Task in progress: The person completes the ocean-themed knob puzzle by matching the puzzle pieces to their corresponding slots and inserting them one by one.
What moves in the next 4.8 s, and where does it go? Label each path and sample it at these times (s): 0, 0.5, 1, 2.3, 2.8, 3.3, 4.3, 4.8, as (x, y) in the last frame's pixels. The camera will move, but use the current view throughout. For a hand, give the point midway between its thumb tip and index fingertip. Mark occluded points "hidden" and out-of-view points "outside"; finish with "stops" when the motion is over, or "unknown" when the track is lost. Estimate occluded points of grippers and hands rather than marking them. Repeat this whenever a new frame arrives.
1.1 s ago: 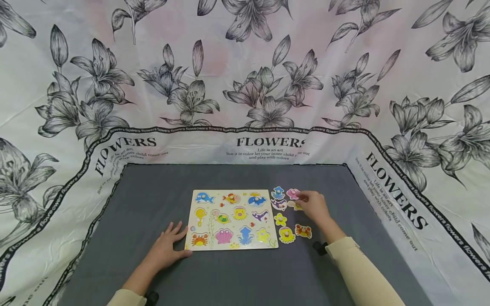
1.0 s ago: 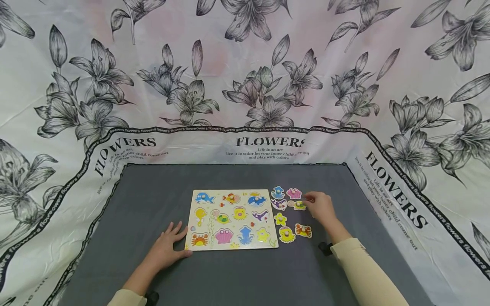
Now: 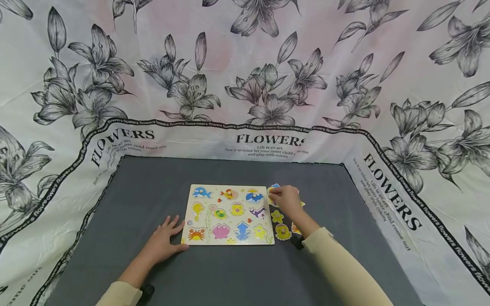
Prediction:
yellow seahorse puzzle piece: (272, 196) (204, 210) hidden (198, 210) stops
green turtle puzzle piece: (296, 203) (296, 203) (296, 203) (292, 203) (228, 209) (225, 210) (219, 213) (219, 213)
round yellow fish puzzle piece: (283, 231) (283, 231) (283, 231) (283, 231) (283, 231) (283, 231) (281, 231) (239, 210)
right hand: (273, 193) (207, 206) (198, 210) (297, 202) (234, 207) (219, 212) (283, 229) (245, 209)

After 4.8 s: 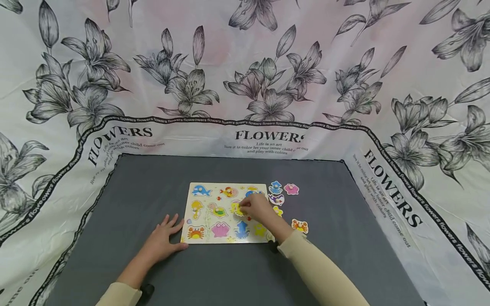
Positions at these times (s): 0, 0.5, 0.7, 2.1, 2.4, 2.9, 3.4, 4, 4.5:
purple shark puzzle piece: (276, 200) (276, 200) hidden hidden (258, 209) stops
orange crab puzzle piece: (299, 226) (299, 226) (299, 226) (299, 226) (299, 226) (298, 226) (243, 218) (194, 233) (196, 232)
right hand: (245, 207) (242, 201) (266, 195) unknown

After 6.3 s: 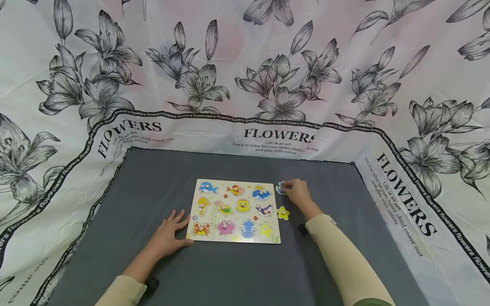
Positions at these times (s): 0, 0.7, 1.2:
blue squid puzzle piece: (282, 188) (250, 226) hidden
right hand: (285, 185) (255, 221) unknown

